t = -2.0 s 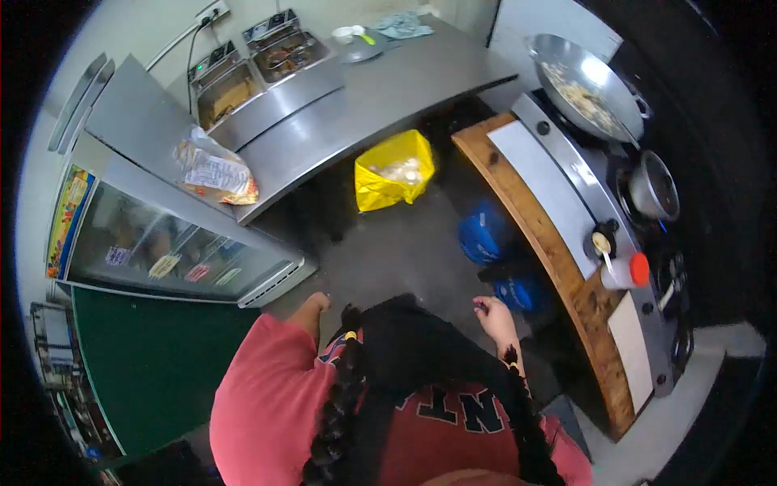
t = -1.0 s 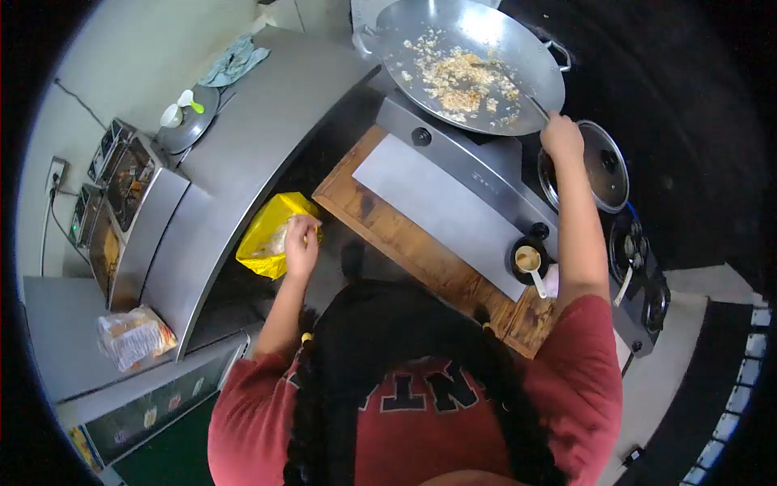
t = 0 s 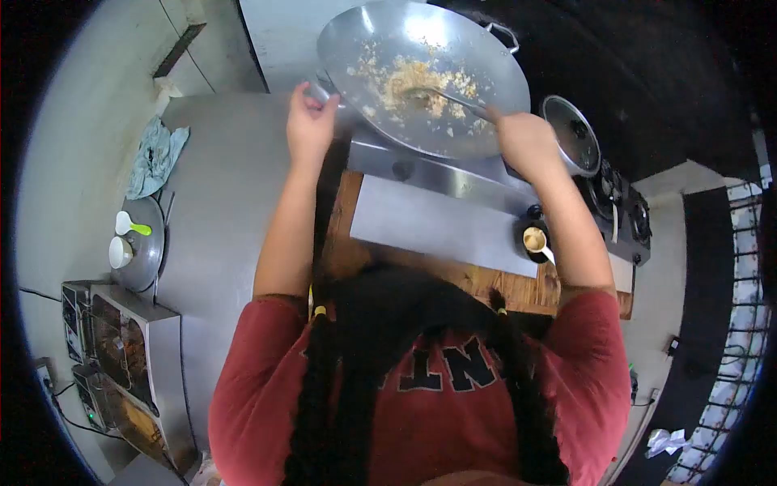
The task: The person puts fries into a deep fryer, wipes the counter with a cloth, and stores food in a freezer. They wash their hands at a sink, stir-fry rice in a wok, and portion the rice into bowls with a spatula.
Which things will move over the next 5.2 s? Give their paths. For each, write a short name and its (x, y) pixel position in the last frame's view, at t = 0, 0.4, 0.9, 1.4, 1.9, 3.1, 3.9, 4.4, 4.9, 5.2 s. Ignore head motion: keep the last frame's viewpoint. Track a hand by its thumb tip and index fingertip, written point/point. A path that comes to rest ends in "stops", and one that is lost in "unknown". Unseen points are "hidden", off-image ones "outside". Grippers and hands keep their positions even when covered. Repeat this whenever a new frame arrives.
long metal spatula: (452, 98) (460, 94) (418, 84) (501, 95) (454, 86) (417, 77) (469, 107) (509, 149) (492, 191) (381, 311)
left hand: (337, 95)/(306, 83) (337, 95)/(310, 83) (338, 94)/(311, 82) (343, 92)/(311, 80) (340, 92)/(315, 77) (338, 89)/(307, 79) (314, 234)/(312, 224) (347, 364)/(331, 360) (309, 358)/(294, 341) (312, 363)/(305, 354)
right hand: (515, 128)/(501, 109) (520, 129)/(509, 112) (479, 123)/(475, 111) (554, 98)/(556, 108) (509, 88)/(514, 95) (460, 86)/(464, 85) (523, 127)/(522, 118) (549, 163)/(546, 151) (563, 215)/(559, 195) (449, 306)/(442, 289)

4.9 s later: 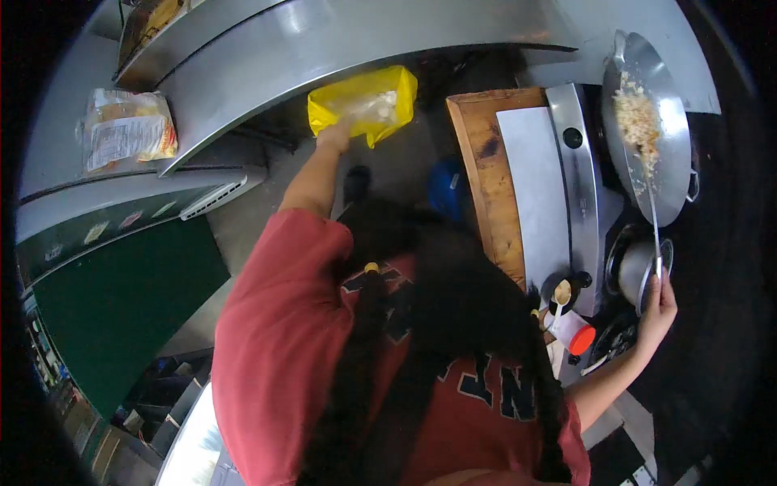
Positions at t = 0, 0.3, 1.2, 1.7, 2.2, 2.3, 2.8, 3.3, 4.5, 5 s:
long metal spatula: (652, 200) (514, 153) (390, 149) (594, 224) (686, 240) (684, 227) (688, 181) (687, 169) (687, 126) (681, 145)
yellow plastic bag: (362, 104) (361, 110) (360, 115) (374, 128) stops
left hand: (338, 136)/(348, 113) (328, 145)/(333, 135) (315, 161)/(325, 142) (397, 145)/(395, 138) (630, 87)/(616, 47) (643, 73)/(625, 32) (630, 60)/(629, 33) stops
right hand: (657, 274)/(661, 264) (557, 215)/(563, 200) (422, 170)/(419, 174) (608, 303)/(611, 292) (698, 265)/(701, 270) (699, 251)/(703, 257) (710, 212)/(711, 212) (711, 199)/(714, 197) (718, 154)/(718, 146) (711, 171)/(711, 166)

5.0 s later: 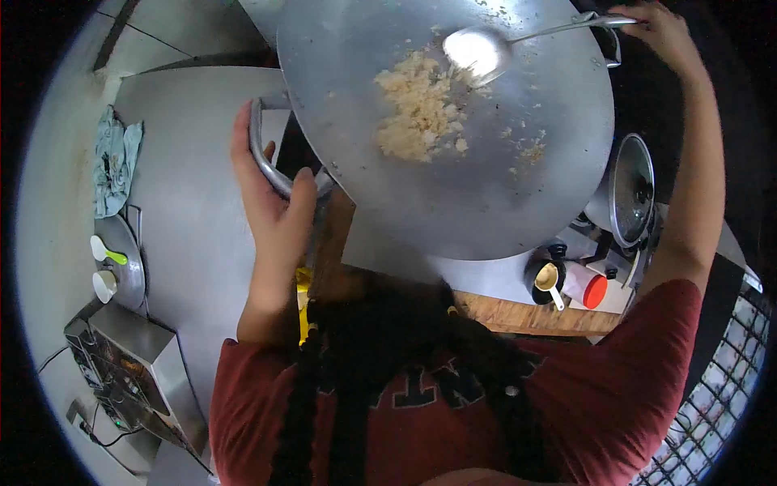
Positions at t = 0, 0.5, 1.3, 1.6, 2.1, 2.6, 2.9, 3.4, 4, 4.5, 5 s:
large metal wok: (446, 109) (446, 112) (445, 114) (444, 115) (454, 110) (483, 137) stops
long metal spatula: (540, 34) (490, 28) (562, 57) (527, 98) (448, 90) (563, 187) (576, 215) (576, 228) (619, 361) (580, 454) (539, 459)
left hand: (298, 170)/(249, 107) (301, 167)/(250, 104) (303, 167)/(251, 105) (301, 168)/(251, 106) (300, 167)/(244, 114) (365, 318)/(339, 298) (417, 373)/(409, 363) (375, 381)/(364, 372) (388, 371)/(390, 358) (471, 384)/(478, 376) (527, 420)/(532, 416)
right hand: (627, 33)/(618, 18) (599, 8)/outside (646, 47)/(637, 30) (602, 86)/(594, 71) (543, 114)/(536, 99) (623, 231)/(626, 213) (628, 253)/(630, 234) (626, 261)/(631, 241) (623, 390)/(629, 376) (569, 475)/(575, 470) (527, 479)/(529, 478)

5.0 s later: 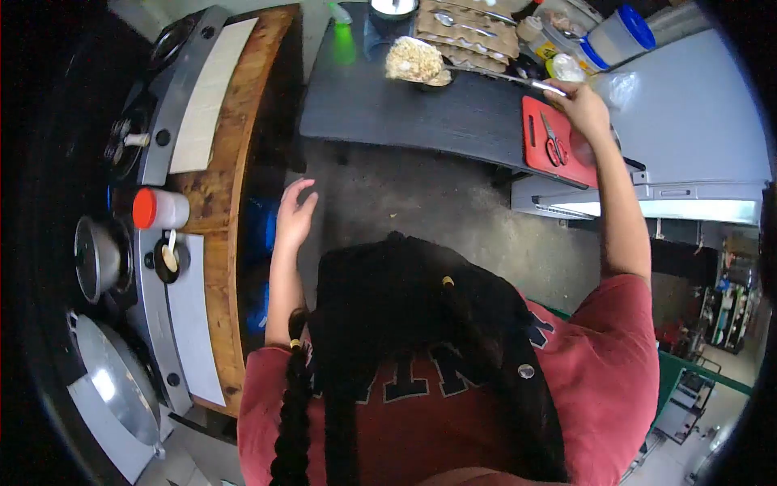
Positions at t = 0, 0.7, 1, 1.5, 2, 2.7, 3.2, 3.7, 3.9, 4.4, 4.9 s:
long metal spatula: (480, 72) (486, 45) (474, 26) (484, 21) (498, 60) (542, 140) (422, 196) (153, 323) (120, 361) (73, 380) (101, 404)
left hand: (315, 194)/(312, 181) (440, 59)/(449, 51) (453, 60)/(463, 52) (443, 63)/(451, 54) (435, 71)/(441, 57) (347, 140)/(341, 134) (247, 241)/(256, 230) (214, 427)/(210, 412) (223, 446)/(212, 443) (204, 448)/(199, 450) (158, 456)/(165, 462)
right hand: (546, 90)/(549, 80) (526, 40)/(532, 43) (504, 22)/(515, 22) (520, 13)/(532, 14) (547, 75)/(557, 80) (578, 182)/(583, 178) (495, 220)/(502, 205) (206, 327)/(205, 305) (139, 346)/(132, 327) (56, 372)/(53, 367) (89, 400)/(87, 395)

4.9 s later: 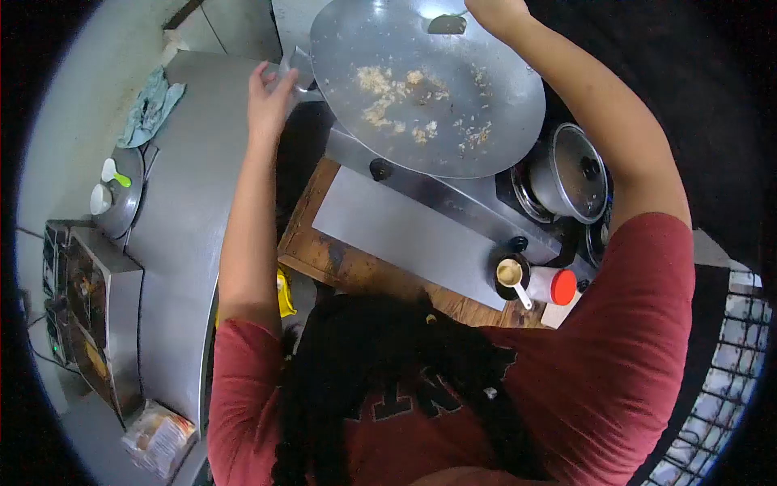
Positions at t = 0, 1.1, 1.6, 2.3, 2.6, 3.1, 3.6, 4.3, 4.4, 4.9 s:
large metal wok: (427, 83) (410, 86) (414, 87) (415, 88) (414, 88) (417, 84) (416, 88) (414, 93) stops
long metal spatula: (453, 21) (399, 95) (470, 41) (482, 99) (446, 87) (463, 73) (456, 42) (486, 71) (511, 101) (448, 121)
left hand: (293, 70)/(268, 64) (309, 72)/(285, 49) (308, 75)/(284, 50) (310, 78)/(286, 51) (311, 75)/(290, 48) (308, 76)/(288, 47) (306, 80)/(288, 50) (307, 81)/(290, 51) (306, 82)/(290, 51) (306, 89)/(287, 54)
right hand: (482, 10)/(488, 12) (437, 64)/(445, 63) (493, 11)/(501, 8) (531, 108)/(537, 107) (504, 100)/(511, 100) (519, 72)/(527, 69) (505, 24)/(507, 20) (557, 58)/(555, 46) (569, 82)/(571, 73) (503, 130)/(508, 127)

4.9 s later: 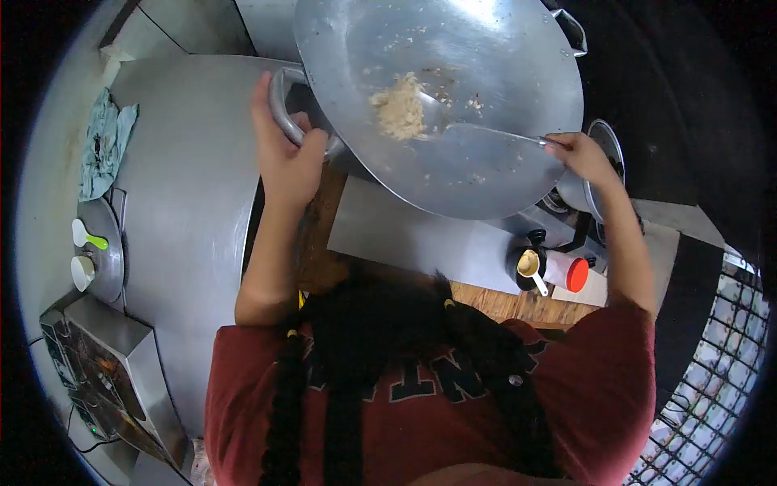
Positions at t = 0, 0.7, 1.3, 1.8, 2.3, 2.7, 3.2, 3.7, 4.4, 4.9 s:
large metal wok: (438, 97) (447, 83) (463, 82) stops
long metal spatula: (480, 128) (437, 49) (508, 157) (517, 178) (504, 333) (314, 362) (317, 368) (442, 317) (518, 133) (473, 49)
yellow plastic bag: (301, 298) (301, 298) (301, 298) (301, 298) (265, 335) (266, 345) (265, 339) (266, 313) stops
left hand: (313, 127)/(272, 73) (313, 119)/(269, 68) (304, 326)/(294, 318) (301, 364)/(290, 352) (283, 356)/(270, 342) (283, 372)/(272, 359) (284, 371)/(272, 359) (293, 368)/(286, 356) (316, 362)/(304, 352) (321, 380)/(312, 375)
right hand: (547, 148)/(548, 138) (493, 82)/(492, 77) (567, 207)/(565, 193) (566, 230)/(565, 215) (500, 346)/(508, 323) (356, 370)/(361, 355) (341, 368)/(350, 358) (514, 354)/(519, 335) (587, 144)/(592, 127) (545, 31)/(536, 21)

